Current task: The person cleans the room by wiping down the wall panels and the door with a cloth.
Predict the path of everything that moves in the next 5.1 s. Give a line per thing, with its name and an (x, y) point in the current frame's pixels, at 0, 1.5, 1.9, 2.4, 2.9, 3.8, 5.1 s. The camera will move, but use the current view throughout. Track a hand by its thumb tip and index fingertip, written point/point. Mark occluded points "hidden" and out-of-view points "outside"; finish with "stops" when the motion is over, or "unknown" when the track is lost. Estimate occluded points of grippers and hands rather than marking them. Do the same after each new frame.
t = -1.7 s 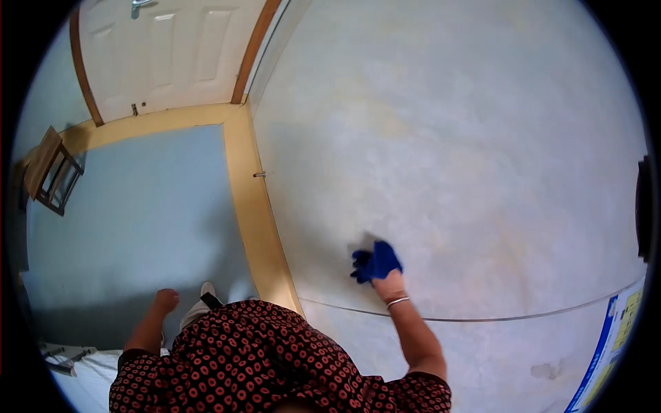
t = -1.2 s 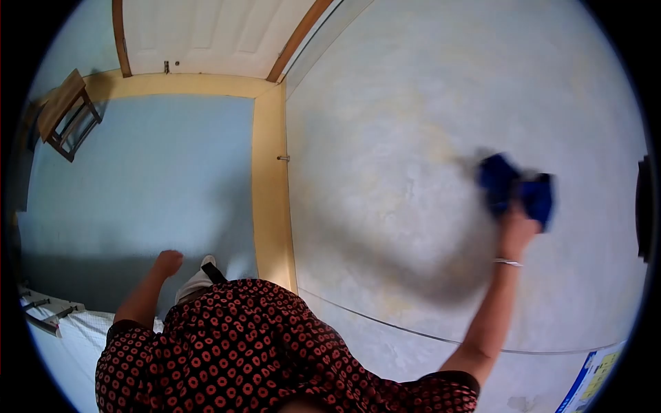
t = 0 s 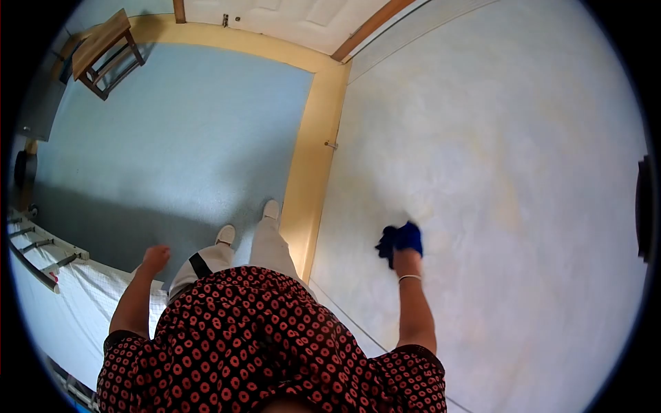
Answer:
dark blue cleaning cloth: (400, 242) (372, 279) (384, 215) (561, 65) (378, 190) (497, 18) (434, 2)
left hand: (167, 253)/(168, 251) (184, 248)/(184, 244) (192, 252)/(191, 250) (228, 216)/(227, 212) (215, 228)/(214, 227) (208, 146)/(207, 148) (257, 88)/(254, 91)
right hand: (393, 247)/(398, 241) (368, 281)/(367, 277) (380, 216)/(381, 205) (549, 60)/(549, 59) (376, 194)/(377, 195) (494, 19)/(492, 15) (434, 5)/(434, 5)

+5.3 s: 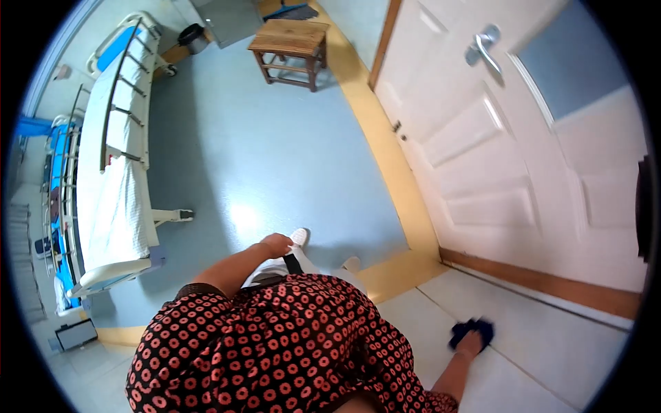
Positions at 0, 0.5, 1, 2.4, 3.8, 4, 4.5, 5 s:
dark blue cleaning cloth: (472, 335) (494, 353) (518, 375) hidden hidden outside hidden hidden
left hand: (287, 250)/(291, 246) (263, 228)/(264, 226) (257, 244)/(257, 243) (315, 245)/(317, 242) unknown
right hand: (473, 325)/(479, 319) (452, 315)/(462, 308) (527, 359)/(538, 355) unknown

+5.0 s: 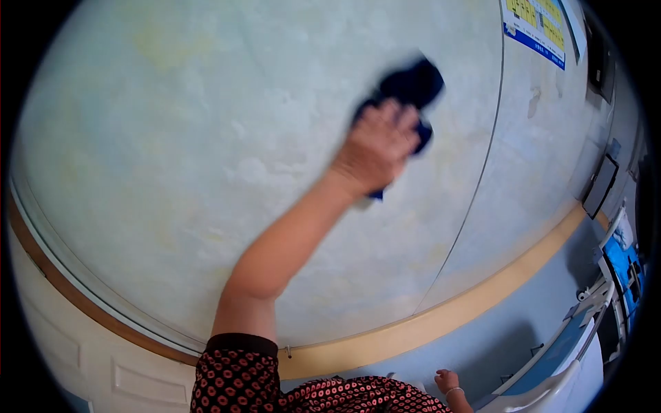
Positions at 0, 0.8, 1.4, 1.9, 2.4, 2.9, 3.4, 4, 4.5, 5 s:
dark blue cleaning cloth: (397, 117) (383, 9) (470, 222) (504, 72) (503, 198) (527, 169) (524, 201) (516, 222) (512, 231) (547, 189)
left hand: (400, 153)/(408, 138) (393, 31)/(392, 4) (465, 229)/(471, 221) (501, 88)/(507, 78) (500, 210)/(501, 206) (523, 176)/(526, 172) (520, 211)/(521, 208) (513, 228)/(513, 226) (508, 237)/(509, 234) (544, 198)/(545, 196)
right hand: (435, 378)/(437, 373) (564, 347)/(568, 343) (579, 344)/(588, 340) (582, 341)/(582, 346) (580, 347)/(581, 349) (580, 348)/(581, 349) (586, 340)/(595, 335) (588, 336)/(601, 321) (589, 338)/(601, 321) (587, 341)/(599, 327)

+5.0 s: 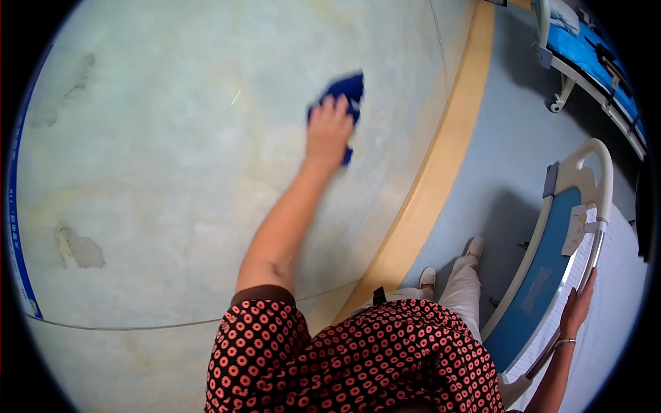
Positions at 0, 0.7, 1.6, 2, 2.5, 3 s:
dark blue cleaning cloth: (340, 107) (301, 305) (403, 111) (353, 196) outside (380, 79)
left hand: (346, 131)/(347, 123) (307, 312)/(308, 304) (401, 123)/(402, 114) (352, 211)/(353, 205) outside (381, 93)/(379, 88)
right hand: (575, 295)/(595, 269) (575, 295)/(595, 270) (601, 227)/(612, 198) (600, 209)/(610, 191) (599, 177)/(603, 151) (601, 178)/(603, 152)

